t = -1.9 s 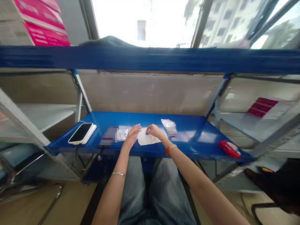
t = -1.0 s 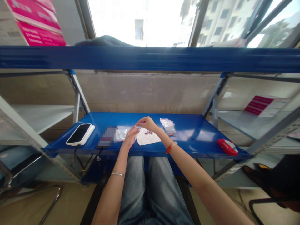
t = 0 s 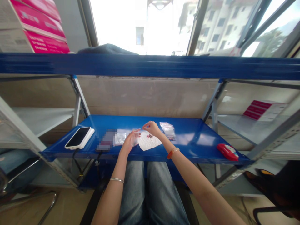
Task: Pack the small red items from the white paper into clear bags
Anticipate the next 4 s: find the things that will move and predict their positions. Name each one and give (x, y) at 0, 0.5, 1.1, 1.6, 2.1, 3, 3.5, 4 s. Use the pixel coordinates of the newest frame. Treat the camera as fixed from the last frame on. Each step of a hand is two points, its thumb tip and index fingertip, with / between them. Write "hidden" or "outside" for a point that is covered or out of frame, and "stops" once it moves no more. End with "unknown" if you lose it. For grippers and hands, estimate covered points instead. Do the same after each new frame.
small clear zip bag: (135, 137) (136, 137) (142, 154) (144, 154) (146, 158) (147, 157) stops
left hand: (134, 130)/(139, 130) (131, 128)/(139, 132) (142, 144)/(142, 144) (141, 145)/(141, 148) (146, 149)/(147, 153) (144, 147)/(144, 151) (144, 148)/(146, 148) (144, 147)/(145, 148)
right hand: (142, 128)/(143, 128) (138, 130)/(137, 127) (148, 144)/(147, 145) (150, 146)/(149, 149) (147, 148)/(146, 150) (146, 148)/(144, 149) stops

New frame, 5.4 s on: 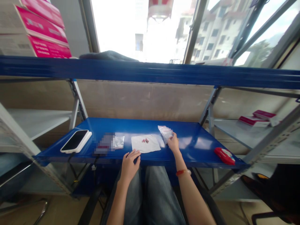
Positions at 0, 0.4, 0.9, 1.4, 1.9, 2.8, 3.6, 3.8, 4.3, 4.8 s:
small clear zip bag: (119, 142) (119, 142) (119, 142) (120, 144) (121, 143) (140, 148) (142, 158) (139, 153) (138, 143) (138, 145)
left hand: (139, 157)/(142, 154) (128, 150)/(130, 148) (120, 148)/(119, 147) (120, 147)/(120, 145) (117, 144)/(118, 139) (138, 150)/(139, 151) (142, 154)/(141, 162) (138, 152)/(139, 159) (138, 139)/(138, 145) (143, 150)/(142, 137)
right hand: (170, 138)/(171, 132) (170, 138)/(175, 132) (171, 142)/(176, 139) (167, 152)/(167, 148) (166, 153)/(166, 149) (145, 151)/(144, 153) (144, 155)/(142, 161) (141, 150)/(140, 156) (141, 139)/(140, 138) (141, 148)/(139, 139)

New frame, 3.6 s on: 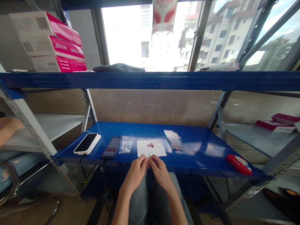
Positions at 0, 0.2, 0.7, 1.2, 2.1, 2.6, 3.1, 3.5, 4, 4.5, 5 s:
small clear zip bag: (148, 162) (145, 157) (144, 147) (143, 149) (141, 155) (136, 163) (141, 162) (140, 160) (142, 149) stops
left hand: (148, 159)/(147, 167) (144, 156)/(145, 163) (144, 143)/(144, 150) (149, 155)/(148, 141) (147, 158)/(142, 148) (139, 155)/(141, 149) (144, 154)/(144, 149) (143, 152)/(142, 146) (143, 142)/(145, 139) stops
right hand: (149, 159)/(148, 166) (147, 155)/(146, 160) (147, 143)/(146, 142) (147, 152)/(145, 143) (148, 144)/(147, 142) (149, 144)/(149, 144) (142, 148)/(142, 147) (148, 144)/(150, 144) (151, 145)/(151, 144) (152, 145)/(150, 146) (153, 148)/(153, 147)

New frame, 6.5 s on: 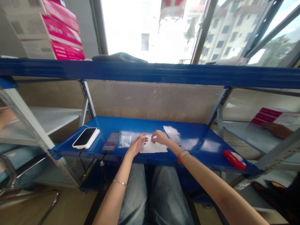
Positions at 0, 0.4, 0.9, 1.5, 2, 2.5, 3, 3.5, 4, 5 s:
left hand: (142, 135)/(146, 135) (142, 136)/(146, 135) (142, 137)/(146, 136) (142, 136)/(146, 135) (141, 135)/(146, 134) (142, 135)/(146, 134) (142, 136)/(146, 135) (142, 136)/(145, 135) (138, 133)/(147, 135) (137, 132)/(147, 137)
right hand: (153, 140)/(152, 140) (152, 138)/(151, 138) (144, 131)/(144, 132) (153, 135)/(151, 135) (154, 143)/(153, 142) (154, 139)/(154, 140) (146, 131)/(146, 133) (148, 133)/(148, 134) (156, 144)/(157, 145) (147, 137)/(146, 137)

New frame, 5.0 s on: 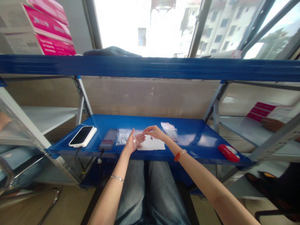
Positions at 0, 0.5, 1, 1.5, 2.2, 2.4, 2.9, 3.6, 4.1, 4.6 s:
small clear zip bag: (139, 141) (145, 141) (145, 140) (145, 140) (146, 144) (148, 144) (151, 146) (155, 149) (176, 148) (174, 136)
left hand: (134, 129)/(144, 134) (142, 132)/(141, 133) (141, 133)/(140, 134) (141, 134)/(141, 135) (146, 138)/(146, 139) (146, 139)/(147, 141) (147, 138)/(149, 144) (157, 142)/(156, 147) (176, 146)/(175, 144) (163, 140)/(164, 135)
right hand: (144, 133)/(143, 134) (148, 132)/(148, 134) (149, 135)/(148, 136) (148, 135)/(148, 137) (145, 139)/(144, 141) (146, 141)/(145, 143) (147, 141)/(149, 144) (159, 146)/(168, 152) (180, 145)/(181, 149) (176, 132)/(177, 128)

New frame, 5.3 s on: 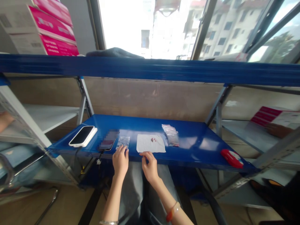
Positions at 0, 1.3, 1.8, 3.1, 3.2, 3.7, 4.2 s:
small clear zip bag: (123, 142) (148, 153) (146, 164) (147, 158) (147, 159) (141, 160) (142, 136)
left hand: (127, 151)/(128, 146) (145, 156)/(145, 153) (147, 158)/(148, 165) (147, 158)/(148, 163) (147, 161)/(149, 157) (146, 166)/(144, 150) (147, 138)/(144, 128)
right hand: (145, 157)/(140, 155) (146, 151)/(144, 155) (145, 155)/(148, 164) (148, 160)/(146, 154) (148, 163)/(147, 155) (153, 154)/(151, 152) (156, 140)/(156, 140)

